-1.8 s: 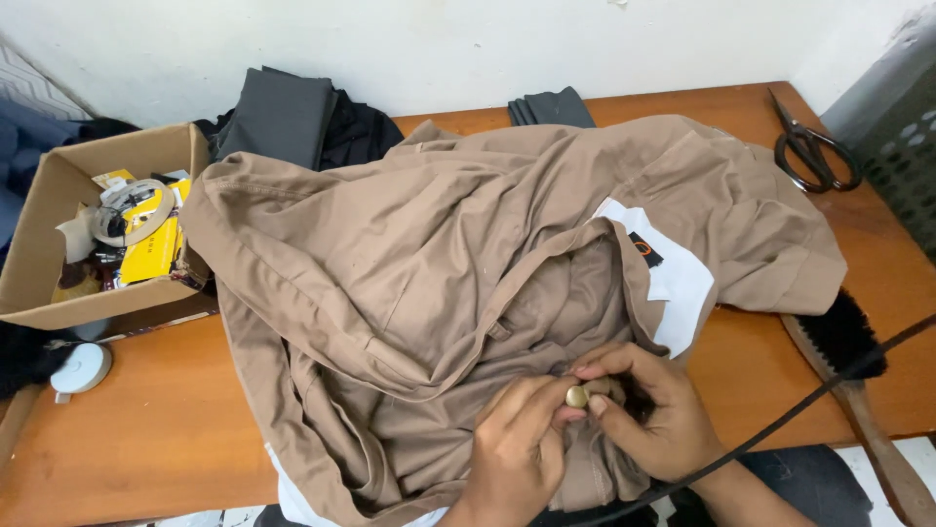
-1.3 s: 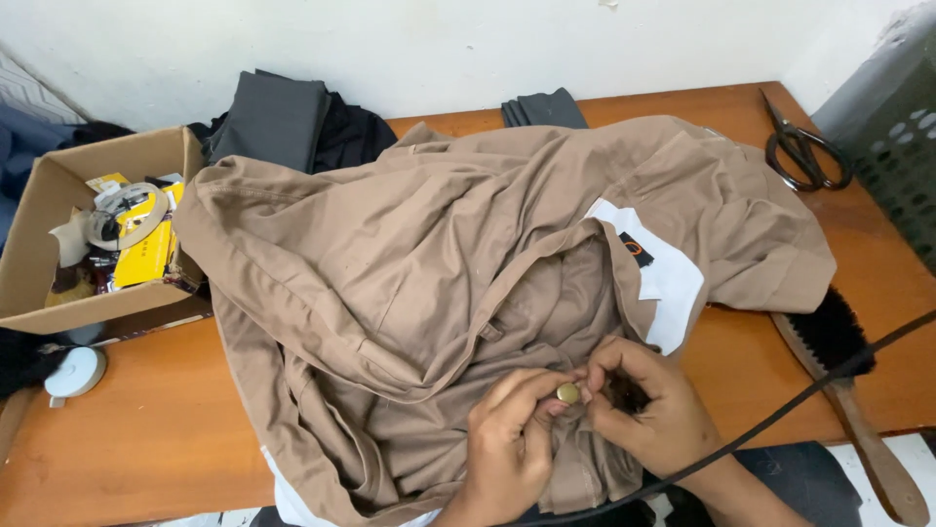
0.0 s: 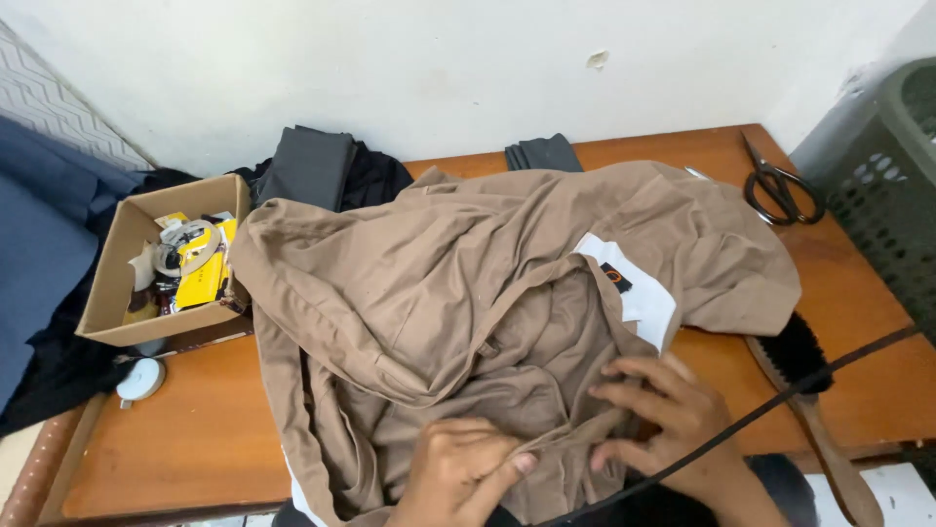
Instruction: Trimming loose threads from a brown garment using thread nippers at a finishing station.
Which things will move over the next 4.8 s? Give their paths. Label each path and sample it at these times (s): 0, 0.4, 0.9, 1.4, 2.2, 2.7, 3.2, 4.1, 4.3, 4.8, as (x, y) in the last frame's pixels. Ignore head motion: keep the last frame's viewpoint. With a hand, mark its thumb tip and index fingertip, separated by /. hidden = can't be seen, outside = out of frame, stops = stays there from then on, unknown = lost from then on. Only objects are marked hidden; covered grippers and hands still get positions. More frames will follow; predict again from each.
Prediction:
brown garment with white lining: (490, 307) (489, 324) (490, 323) (479, 290) (503, 285) (496, 296) (492, 300) (496, 312) stops
small black thread nippers: hidden hidden hidden hidden (880, 253) hidden hidden (666, 518) outside (682, 451)
left hand: (532, 451)/(499, 477) (490, 487)/(485, 451) (374, 498)/(331, 453) (265, 334)/(276, 334) (278, 426)/(222, 399) (423, 430)/(380, 380) (487, 447)/(486, 414) (568, 522)/outside (568, 459)/(569, 476) (587, 480)/(592, 457)
right hand: (583, 459)/(592, 391) (664, 352)/(675, 324) (645, 334)/(677, 279) (645, 115)/(629, 113) (833, 256)/(847, 260) (718, 426)/(708, 408) (660, 434)/(645, 414) (622, 443)/(625, 448) (621, 445)/(627, 451) (628, 435)/(618, 415)

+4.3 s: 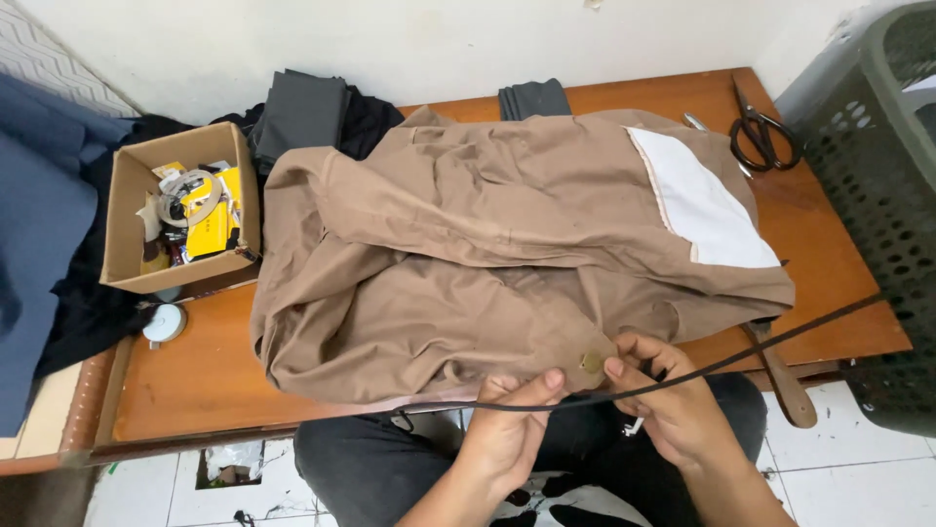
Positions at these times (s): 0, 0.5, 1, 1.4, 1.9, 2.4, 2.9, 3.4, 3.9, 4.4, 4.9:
small black thread nippers: (636, 422) (655, 365) hidden hidden hidden (658, 358) (632, 379) (615, 379) stops
left hand: (561, 371)/(562, 385) (576, 389)/(581, 371) (582, 387)/(567, 350) (582, 378)/(561, 382) (561, 372)/(546, 343) (569, 375)/(553, 348) (569, 377)/(548, 341) (571, 376)/(554, 356) (572, 379)/(566, 368) (569, 375)/(550, 350) (569, 376)/(550, 365)
right hand: (605, 361)/(610, 366) (611, 354)/(604, 338) (614, 367)/(596, 365) (619, 378)/(598, 371) (652, 376)/(635, 355) (634, 371)/(652, 322) (605, 389)/(615, 372) (593, 389)/(593, 355) (593, 388)/(593, 358) (600, 390)/(595, 364) (592, 385)/(586, 365)

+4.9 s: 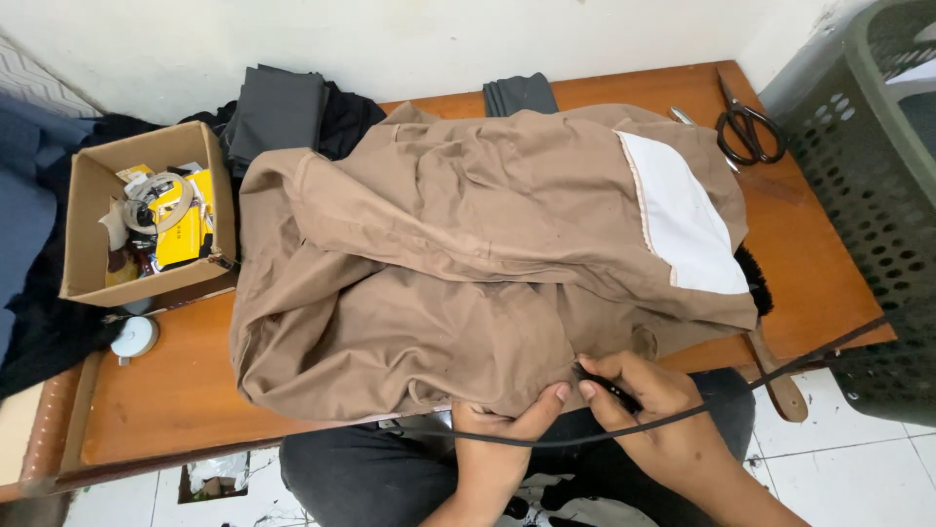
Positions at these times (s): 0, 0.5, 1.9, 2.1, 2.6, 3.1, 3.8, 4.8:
small black thread nippers: (610, 388) (606, 390) (625, 377) (649, 358) (666, 360) (668, 414) (625, 406) (642, 393)
left hand: (565, 383)/(545, 373) (565, 383)/(548, 378) (558, 390)/(552, 389) (543, 393)/(501, 431) (543, 386)/(555, 403) (523, 379)/(540, 392) (529, 380)/(550, 394) (531, 382)/(557, 407)
right hand: (588, 391)/(582, 370) (581, 391)/(577, 374) (575, 369)/(579, 370) (622, 335)/(612, 358) (627, 341)/(623, 353) (626, 393)/(638, 381) (581, 391)/(592, 371) (599, 384)/(593, 382)

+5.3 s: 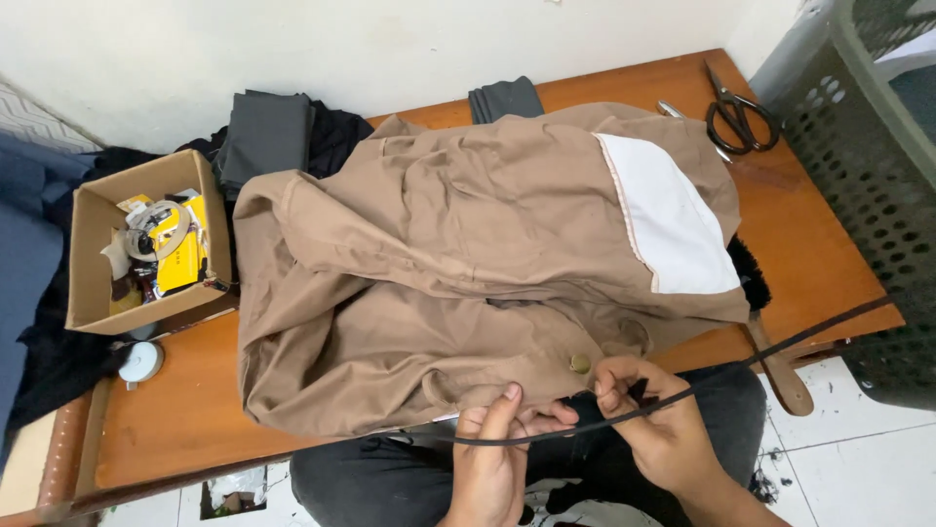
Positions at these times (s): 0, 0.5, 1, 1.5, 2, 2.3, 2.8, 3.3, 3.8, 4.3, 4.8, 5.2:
small black thread nippers: (639, 394) (638, 423) (637, 418) (597, 407) (592, 404) (589, 408) (584, 411) (619, 427) (622, 426) (633, 410) (610, 415) (623, 442)
left hand: (516, 381)/(535, 417) (559, 398)/(565, 415) (557, 397)/(565, 411) (562, 399)/(564, 402) (559, 399)/(565, 403) (557, 400)/(565, 409) (555, 402)/(564, 413) (558, 403)/(568, 409) (562, 410)/(567, 413) (566, 408)/(572, 409) (566, 403)/(570, 406) (569, 409)/(568, 397)
right hand: (601, 388)/(601, 399) (592, 410)/(599, 428) (608, 416)/(627, 395) (595, 407)/(593, 382) (598, 407)/(588, 376) (590, 410)/(582, 379) (587, 417)/(578, 389) (577, 414)/(576, 396) (587, 412)/(587, 430) (604, 397)/(616, 421) (572, 413)/(579, 403) (578, 416)/(584, 408)

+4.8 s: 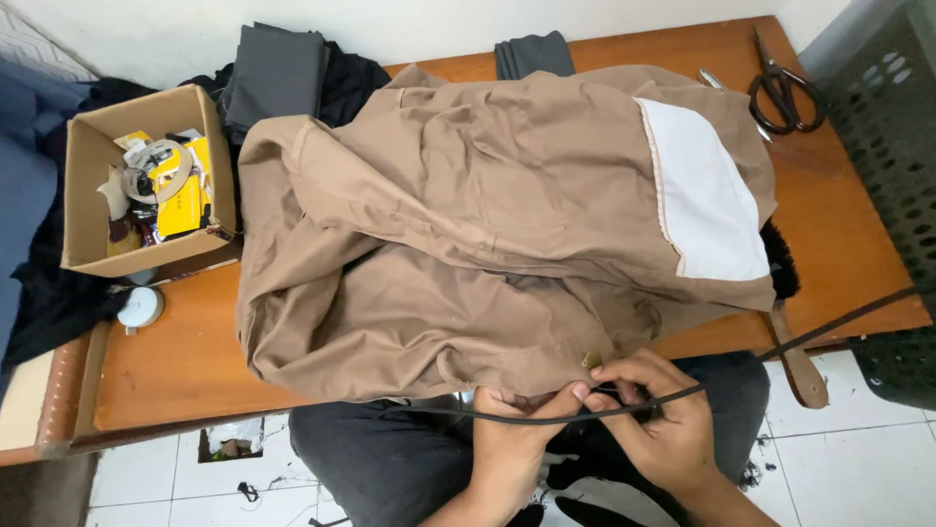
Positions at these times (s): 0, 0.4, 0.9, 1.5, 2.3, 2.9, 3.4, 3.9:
small black thread nippers: (629, 395) (642, 424) (653, 381) (658, 400) (650, 392) (638, 392) (624, 388) (624, 386)
right hand: (589, 390)/(597, 380) (596, 394)/(603, 386) (620, 379)/(612, 390) (619, 388)/(611, 395) (640, 400)/(638, 372) (619, 387)/(625, 372) stops

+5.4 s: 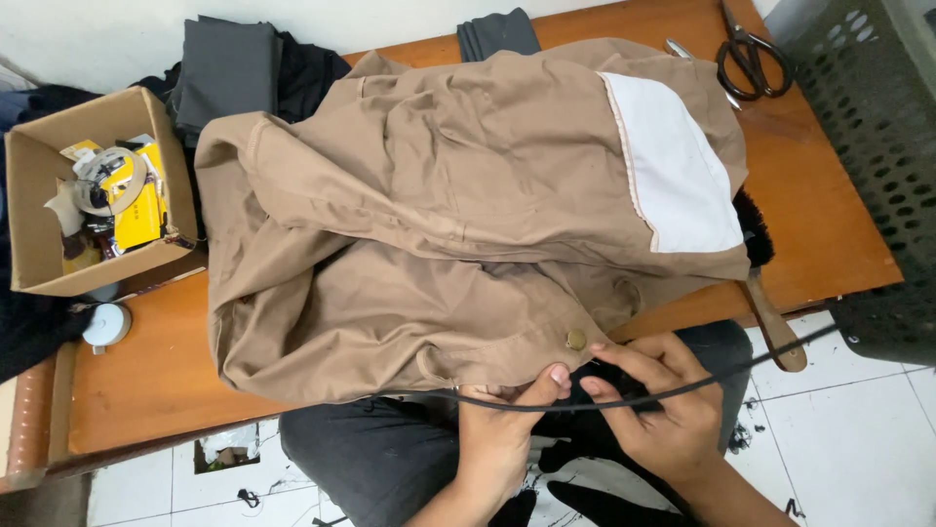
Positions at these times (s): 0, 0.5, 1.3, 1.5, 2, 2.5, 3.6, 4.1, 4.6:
small black thread nippers: (617, 381) (640, 379) (631, 385) (620, 389) (618, 391) (620, 388) (592, 365) (591, 366) (656, 359)
left hand: (562, 368)/(563, 377) (564, 367)/(567, 381) (570, 366)/(561, 374) (568, 366)/(562, 368) (569, 367)/(561, 354) (556, 365)/(565, 371) stops
right hand: (583, 377)/(600, 345) (604, 363)/(594, 369) (623, 393)/(619, 360) (600, 385)/(611, 361) (595, 382)/(608, 357) (602, 383)/(609, 355) (587, 377)/(592, 354) (588, 376)/(594, 353) (626, 359)/(617, 321)

